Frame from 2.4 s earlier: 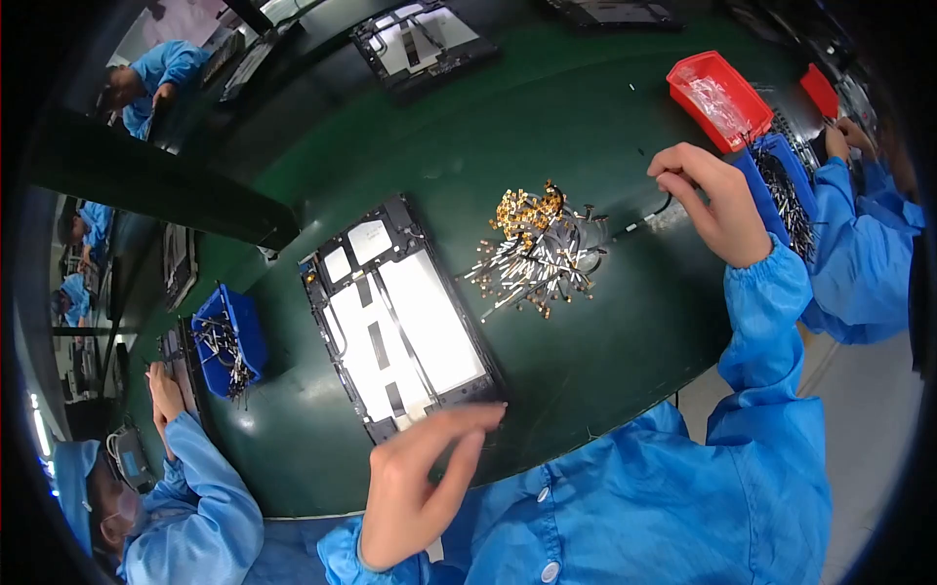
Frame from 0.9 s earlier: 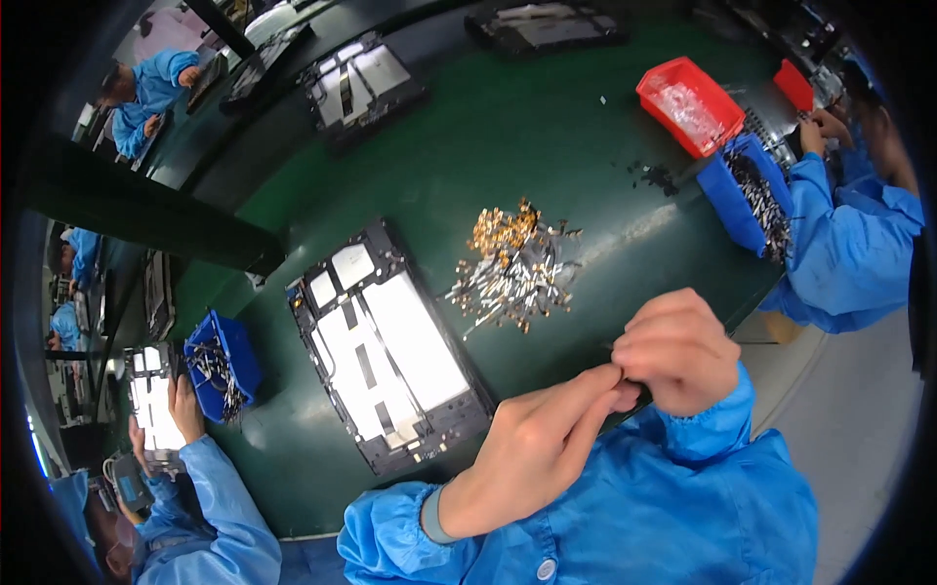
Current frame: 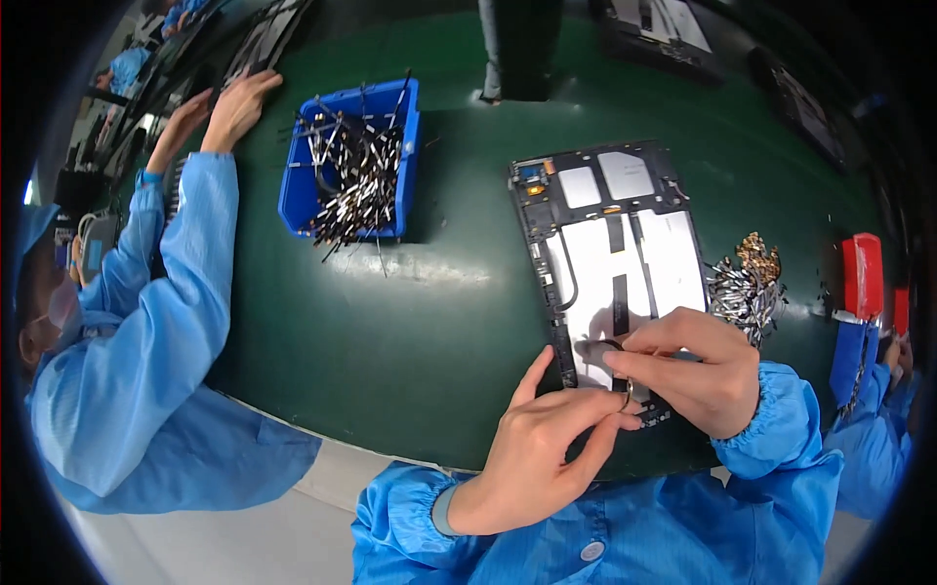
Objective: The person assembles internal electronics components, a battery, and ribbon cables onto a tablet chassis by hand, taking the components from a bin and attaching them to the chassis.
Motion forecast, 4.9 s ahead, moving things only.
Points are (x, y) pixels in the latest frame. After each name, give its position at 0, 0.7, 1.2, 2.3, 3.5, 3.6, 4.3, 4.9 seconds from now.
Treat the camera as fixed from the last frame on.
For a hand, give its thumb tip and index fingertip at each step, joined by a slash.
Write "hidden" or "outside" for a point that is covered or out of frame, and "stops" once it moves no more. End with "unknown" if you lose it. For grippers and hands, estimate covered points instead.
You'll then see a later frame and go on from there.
black tablet chassis with silver panels: (615, 271) (615, 271) (615, 271) (615, 271) (700, 225) (699, 220) (817, 133) (842, 139)
thin black ribbon cable: (615, 354) (582, 308) (578, 294) (581, 293) (656, 206) (654, 201) hidden hidden
left hand: (609, 419)/(624, 410) (532, 370)/(547, 337) (537, 364)/(550, 344) (578, 357)/(590, 349) (586, 266)/(584, 213) (562, 226)/(559, 184) (481, 191)/(489, 166) (881, 247)/(840, 95)
right hand: (643, 373)/(614, 353) (591, 301)/(576, 284) (593, 277)/(581, 266) (592, 270)/(583, 260) (771, 293)/(794, 213) (775, 287)/(799, 209) (842, 152)/(844, 129) (867, 298)/(854, 263)

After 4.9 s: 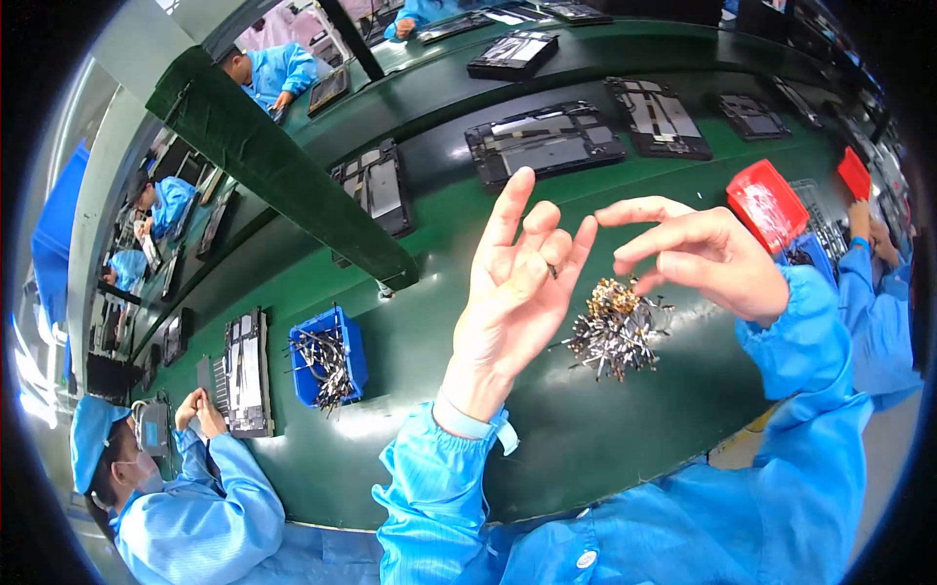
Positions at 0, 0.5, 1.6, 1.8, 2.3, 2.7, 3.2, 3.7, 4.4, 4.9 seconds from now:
black tablet chassis with silver panels: (543, 143) (543, 143) (543, 143) (543, 143) (513, 142) (553, 206) (554, 421) stops
thin black ribbon cable: (550, 269) (689, 301) (719, 329) (614, 180) (600, 291) (575, 403) (530, 526) (518, 486) (518, 459) (523, 459)
left hand: (547, 273)/(519, 160) (616, 324)/(639, 282) (712, 351)/(724, 337) (569, 187)/(582, 188) (457, 180)/(468, 182) (525, 367)/(535, 372) (518, 549)/(530, 532) (502, 546)/(498, 522) (504, 502)/(495, 481) (500, 496)/(502, 486)
right hand: (658, 279)/(622, 265) (662, 375)/(655, 352) (736, 318)/(740, 297) (796, 184)/(792, 177) (572, 150)/(572, 122) (613, 138)/(591, 90) (552, 350)/(496, 329) (532, 476)/(509, 470) (529, 453)/(509, 445) (532, 456)/(511, 446)

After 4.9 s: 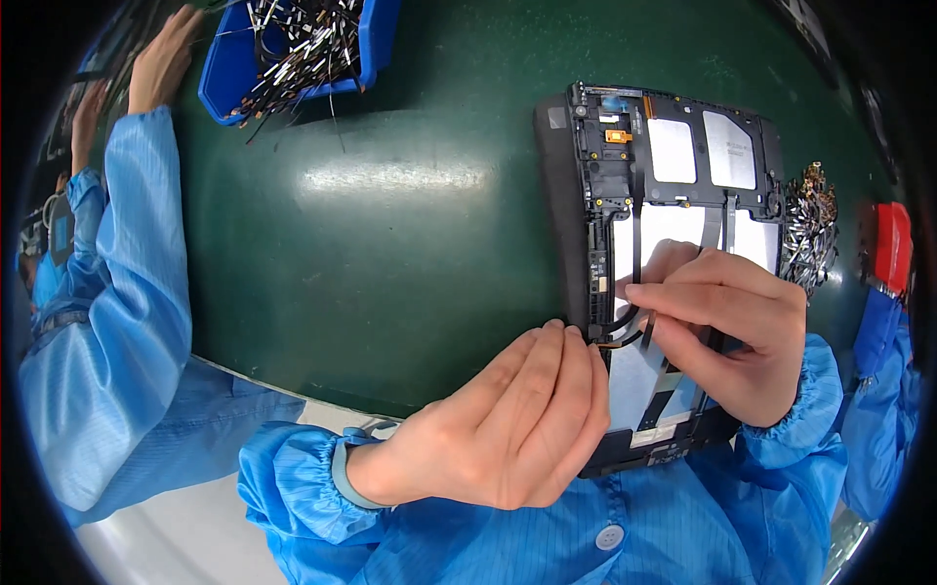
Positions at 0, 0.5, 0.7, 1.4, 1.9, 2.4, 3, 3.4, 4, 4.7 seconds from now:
black tablet chassis with silver panels: (674, 271) (674, 271) (674, 271) (674, 271) (674, 271) (674, 271) (668, 261) (674, 259) (670, 251) (674, 288)
thin black ribbon cable: (644, 322) (648, 290) (646, 286) (638, 273) (638, 263) (627, 259) (643, 278) (644, 279) (638, 276) (637, 302)
left hand: (564, 370)/(576, 351) (542, 371)/(562, 347) (552, 400)/(563, 374) (649, 383)/(620, 337) (659, 373)/(626, 334) (652, 371)/(623, 335) (536, 437)/(532, 421) (534, 445)/(526, 430) (629, 419)/(614, 348) (599, 419)/(562, 330)
right hand: (657, 320)/(643, 289) (661, 289)/(660, 258) (661, 285)/(660, 255) (663, 261)/(661, 237) (656, 254)/(661, 230) (665, 235)/(662, 201) (645, 329)/(618, 337) (645, 359)/(621, 338) (691, 332)/(661, 290) (748, 385)/(789, 319)

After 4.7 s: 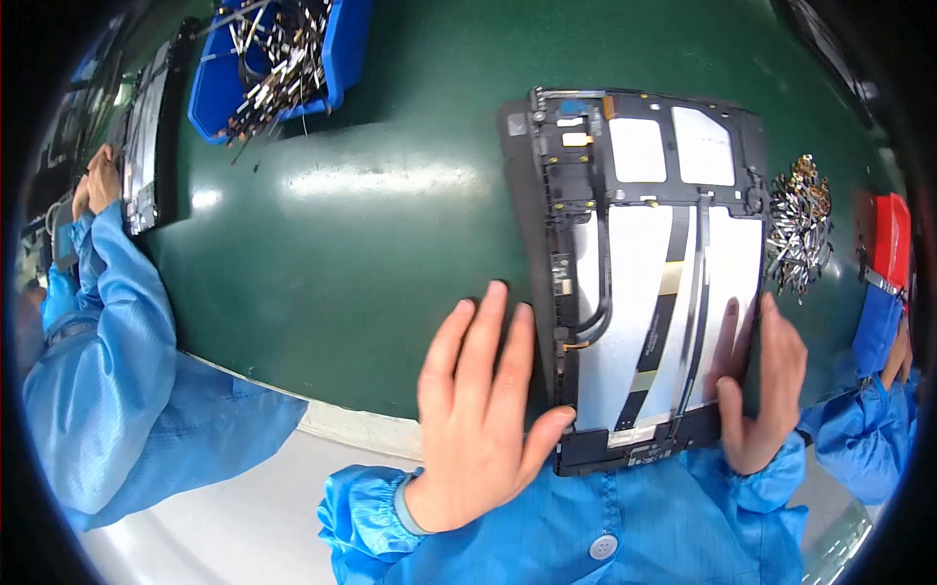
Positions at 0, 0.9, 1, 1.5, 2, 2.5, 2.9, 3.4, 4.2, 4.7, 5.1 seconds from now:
black tablet chassis with silver panels: (651, 278) hidden (836, 56) (832, 86) stops
black tablet chassis with silver panels: hidden hidden hidden hidden (801, 22) (802, 13) (448, 108) (524, 77) stops
right hand: (730, 378)/(771, 311) (800, 316)/(815, 299) (802, 317)/(818, 297) (833, 269)/(842, 245) (832, 262)/(838, 252) (824, 271)/(832, 259) (826, 284)/(835, 269) (827, 269)/(831, 262) (828, 267)/(838, 258) (811, 203)/(819, 191) (817, 228)/(821, 204)

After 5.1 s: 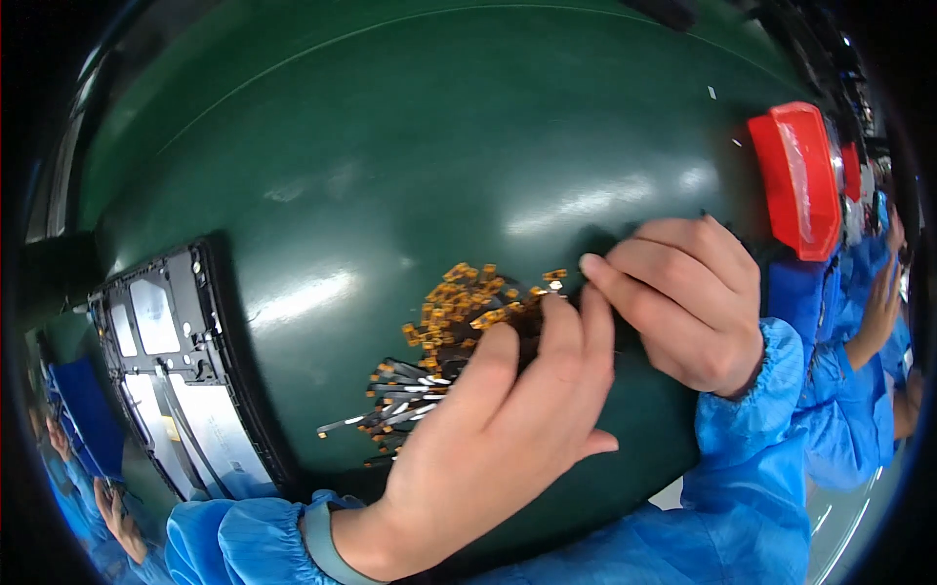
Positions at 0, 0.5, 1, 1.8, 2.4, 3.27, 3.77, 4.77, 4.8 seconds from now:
left hand: (588, 427)/(565, 328) (625, 453)/(603, 330) (630, 450)/(581, 355) (619, 447)/(574, 362) (573, 454)/(535, 370) (596, 447)/(540, 345) (592, 463)/(548, 358) (575, 425)/(542, 362) (571, 423)/(541, 364)
right hand: (620, 300)/(610, 268) (707, 227)/(717, 209) (667, 270)/(679, 250) (620, 348)/(608, 298) (694, 279)/(706, 271) (705, 311)/(711, 296) (697, 314)/(711, 308) (582, 330)/(555, 293) (592, 347)/(557, 296)

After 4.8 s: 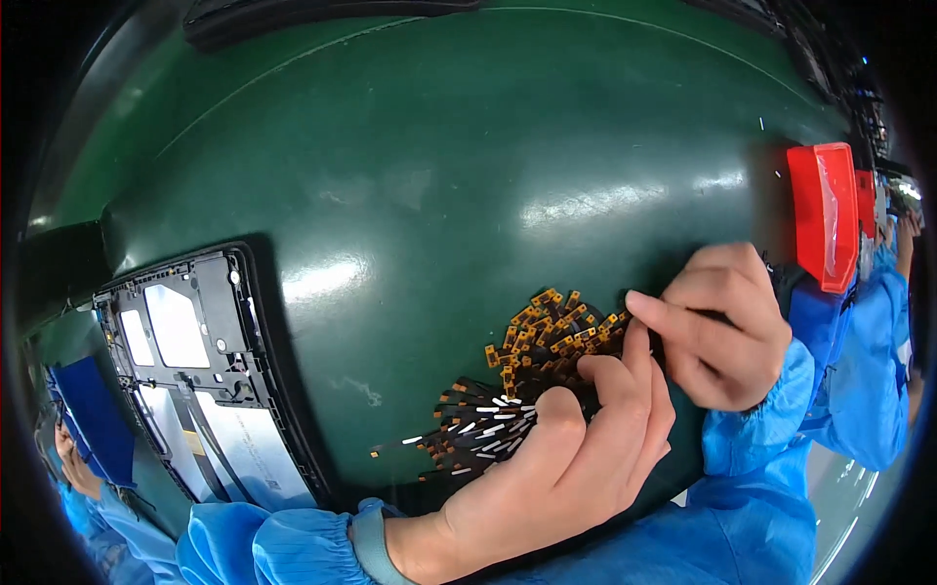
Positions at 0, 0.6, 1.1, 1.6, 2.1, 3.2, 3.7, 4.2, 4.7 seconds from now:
thin black ribbon cable: hidden hidden hidden hidden hidden outside outside outside (301, 554)
left hand: (643, 423)/(619, 364) (641, 421)/(609, 375) (639, 420)/(610, 366) (634, 414)/(609, 363) (532, 491)/(518, 436) outside outside outside (268, 562)/(296, 542)
right hand: (663, 347)/(641, 297) (654, 342)/(635, 301) (649, 323)/(644, 292) (675, 279)/(675, 250) (698, 271)/(698, 225) unknown

